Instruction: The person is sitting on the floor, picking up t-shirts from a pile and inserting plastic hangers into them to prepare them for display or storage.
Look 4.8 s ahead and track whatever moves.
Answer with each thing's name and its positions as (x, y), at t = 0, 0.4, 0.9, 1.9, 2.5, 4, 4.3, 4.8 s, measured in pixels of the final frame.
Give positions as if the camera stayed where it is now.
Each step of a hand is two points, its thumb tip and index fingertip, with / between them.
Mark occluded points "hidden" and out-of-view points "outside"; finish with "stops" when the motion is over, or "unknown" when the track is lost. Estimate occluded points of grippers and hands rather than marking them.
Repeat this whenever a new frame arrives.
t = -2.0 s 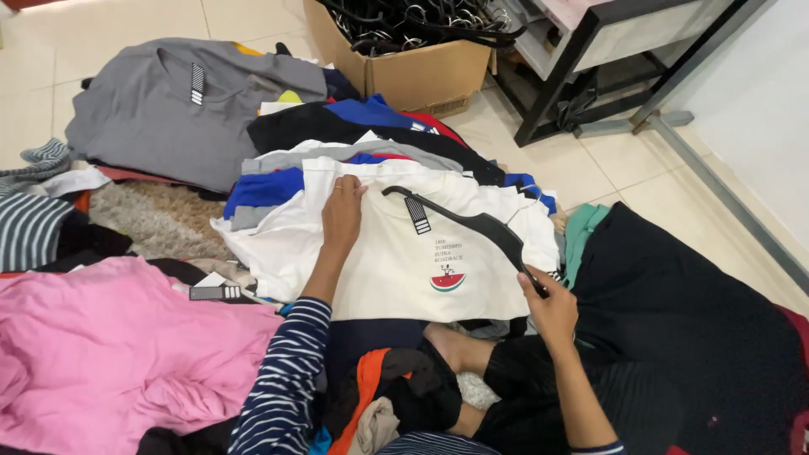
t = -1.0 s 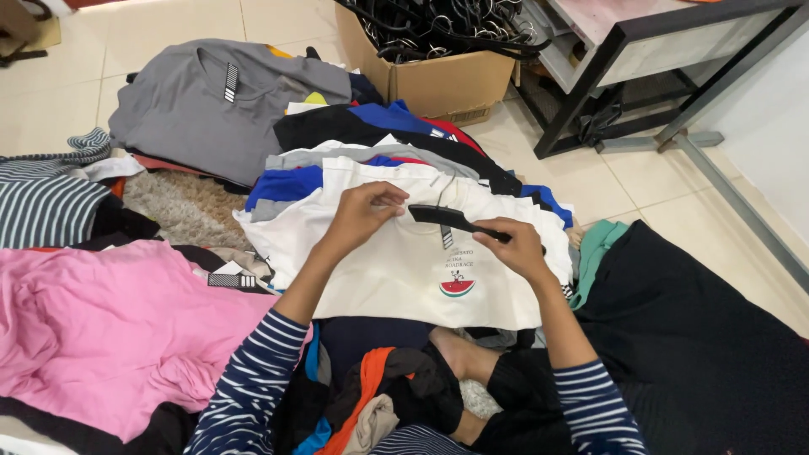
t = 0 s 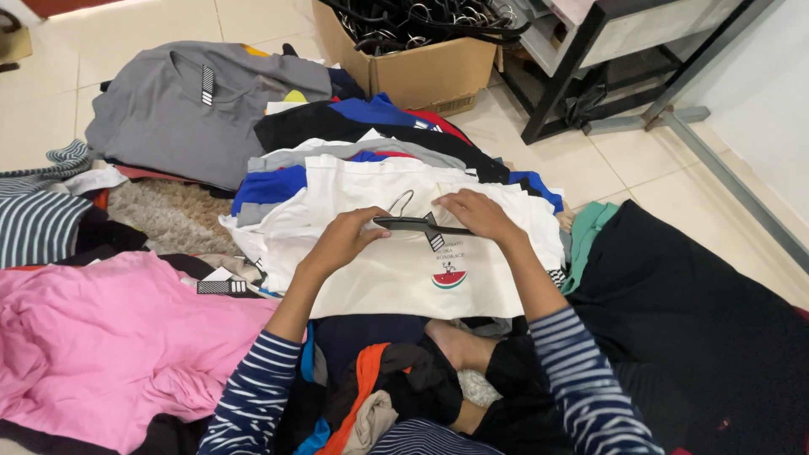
cream t-shirt with watermelon print: (415, 268) (417, 267) (419, 271) (423, 269) (417, 267) (438, 208) (433, 206) (438, 196)
black plastic hanger: (394, 224) (378, 216) (374, 202) (416, 197) (447, 175) (536, 89) (531, 87) (516, 89)
left hand: (388, 237)/(393, 221) (368, 228)/(372, 213) (357, 214)/(355, 207) (396, 211)/(397, 194) (353, 189)/(355, 185) (280, 180)/(283, 187) (264, 164)/(277, 178) (375, 238)/(355, 216)
right hand: (439, 194)/(438, 205) (465, 207)/(467, 203) (482, 219)/(480, 213) (450, 210)/(451, 191) (472, 184)/(477, 181) (584, 133)/(593, 135) (575, 132)/(584, 137) (560, 135)/(568, 142)

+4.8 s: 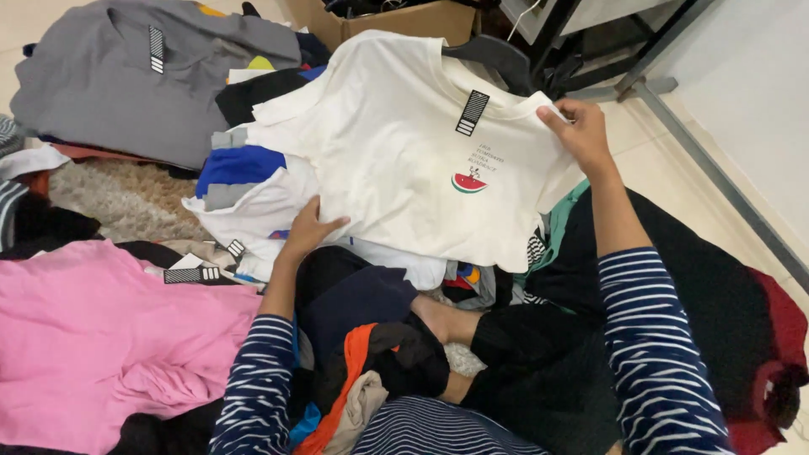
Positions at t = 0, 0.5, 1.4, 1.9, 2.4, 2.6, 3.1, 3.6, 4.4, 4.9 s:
cream t-shirt with watermelon print: (417, 171) (416, 171) (516, 173) (604, 198) (656, 282) (663, 284) (648, 288) (657, 286) (661, 287) (653, 289)
black plastic hanger: (496, 57) (497, 57) (703, 103) outside outside outside outside outside (790, 385) (790, 385)
left hand: (353, 216)/(331, 194) (303, 220)/(301, 231) (381, 179)/(372, 163) (452, 177)/(448, 161) (514, 185)/(507, 183) (562, 148)/(549, 146) (547, 244)/(529, 231) (570, 251)/(552, 246) (541, 270)/(545, 246) (533, 274)/(541, 251)
right hand: (539, 106)/(547, 113) (541, 105)/(549, 111) (710, 175)/(707, 187) (807, 272)/(799, 281) outside outside (792, 416)/(785, 426) (771, 425)/(778, 426) (747, 444)/outside outside

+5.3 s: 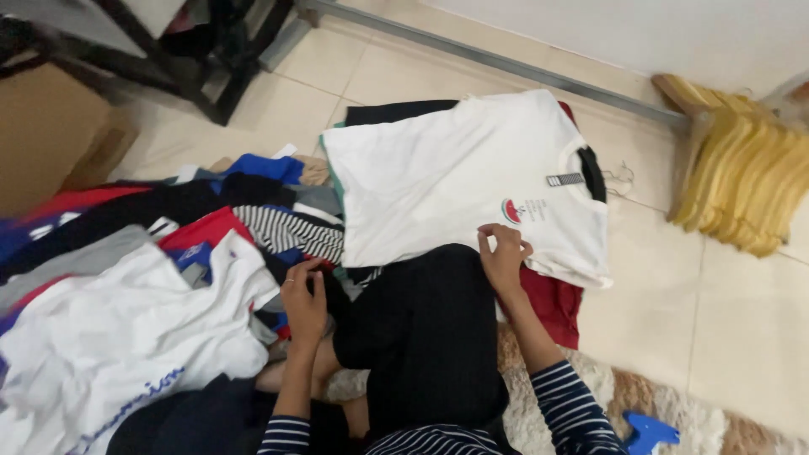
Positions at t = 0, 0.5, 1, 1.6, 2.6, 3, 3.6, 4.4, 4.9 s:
white Champion t-shirt: (133, 348) (133, 348) (150, 358) (127, 376) (176, 421) (179, 399) (114, 447) outside (108, 347)
left hand: (315, 273)/(318, 258) (132, 412)/(123, 400) outside outside outside outside outside outside outside
right hand: (480, 236)/(480, 231) (281, 317)/(277, 313) (244, 340)/(265, 318) (228, 306)/(232, 296) (312, 280)/(306, 283) (270, 269)/(261, 253) (220, 231)/(264, 246) (101, 191)/(69, 131) (248, 262)/(230, 235)

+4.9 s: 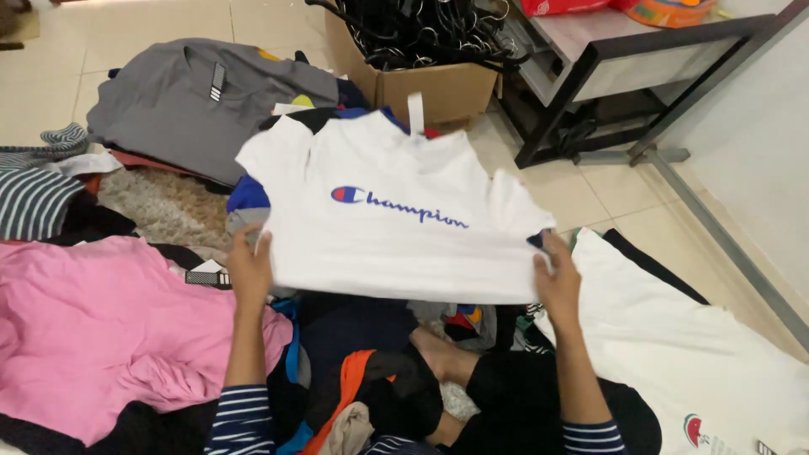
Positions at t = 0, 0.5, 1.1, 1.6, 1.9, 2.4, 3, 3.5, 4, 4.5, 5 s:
white Champion t-shirt: (402, 221) (406, 251) (406, 280) (411, 280) stops
black plastic hanger: hidden hidden hidden (412, 47) (412, 47) (412, 47) (408, 29) (383, 26) (435, 234) (466, 275) (498, 273)
left hand: (265, 233)/(257, 228) (265, 276)/(268, 267) (289, 301)/(287, 299) (411, 196)/(399, 171) (412, 198)/(400, 171) (414, 200)/(401, 174) (410, 199)/(400, 172) (410, 201)/(399, 174) (410, 211)/(399, 178) (444, 334)/(440, 298) (384, 229)/(391, 217)
right hand: (535, 257)/(544, 233) (556, 285)/(552, 275) (528, 306)/(529, 285) (443, 245)/(439, 223) (458, 205)/(453, 199) (443, 73)/(446, 55) (422, 39)/(419, 37) (423, 40)/(424, 46) (480, 259)/(473, 255) (481, 311)/(503, 300) (497, 303)/(498, 295)

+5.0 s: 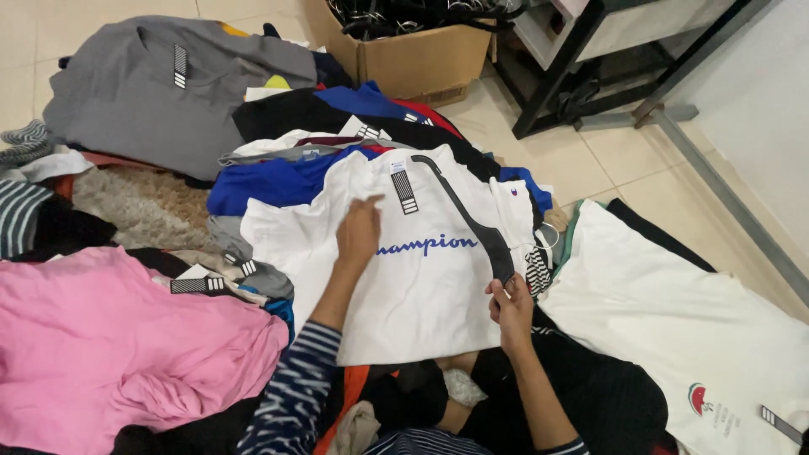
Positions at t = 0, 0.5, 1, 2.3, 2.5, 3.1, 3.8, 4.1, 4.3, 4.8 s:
white Champion t-shirt: (415, 263) (408, 261) (408, 263) (398, 268) (405, 269) (413, 271) (411, 272) stops
black plastic hanger: (497, 250) (480, 225) (478, 197) (341, 188) (339, 191) (368, 197) (362, 184) (350, 184) (346, 181) (357, 190)
left hand: (375, 211)/(382, 198) (352, 169)/(349, 167) (352, 202)/(360, 176) (334, 180)/(336, 182) (333, 180)/(334, 184) (373, 191)/(371, 196) (360, 172)/(361, 177) (341, 169)/(343, 173) (333, 169)/(335, 176) (352, 177)/(353, 182)
right hand: (496, 281)/(498, 272) (493, 254)/(499, 245) (505, 212)/(502, 205) (421, 175)/(424, 174) (453, 187)/(452, 181) (477, 191)/(468, 159) (479, 192)/(480, 167) (494, 196)/(500, 190) (496, 212)/(503, 204) (473, 195)/(470, 187)

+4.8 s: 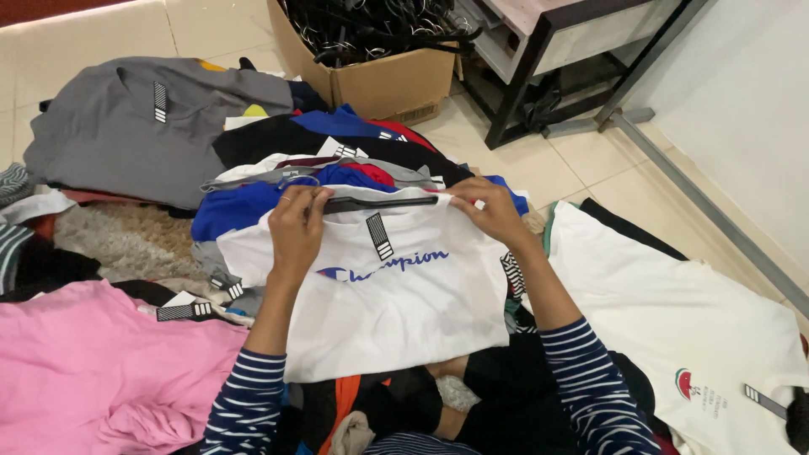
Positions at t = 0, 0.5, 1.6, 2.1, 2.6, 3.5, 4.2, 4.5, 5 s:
white Champion t-shirt: (392, 284) (392, 282) (395, 276) (411, 263) (541, 274) (651, 299) (650, 305) (656, 305) (647, 308)
black plastic hanger: (334, 203) (398, 200) (400, 169) (488, 149) (747, 228) outside (808, 412) (802, 408) (802, 408)
left hand: (328, 192)/(330, 196) (330, 200)/(329, 180) (319, 198)/(311, 191) (355, 205)/(310, 153) (404, 268)/(388, 259) (577, 235)/(572, 209) (539, 262)/(534, 250) (543, 270)/(543, 257) (507, 264)/(516, 257)
right hand: (445, 201)/(441, 194) (441, 215)/(436, 204) (482, 207)/(485, 159) (530, 201)/(534, 193) (744, 301)/(746, 304) outside (769, 444)/outside (718, 446)/outside outside

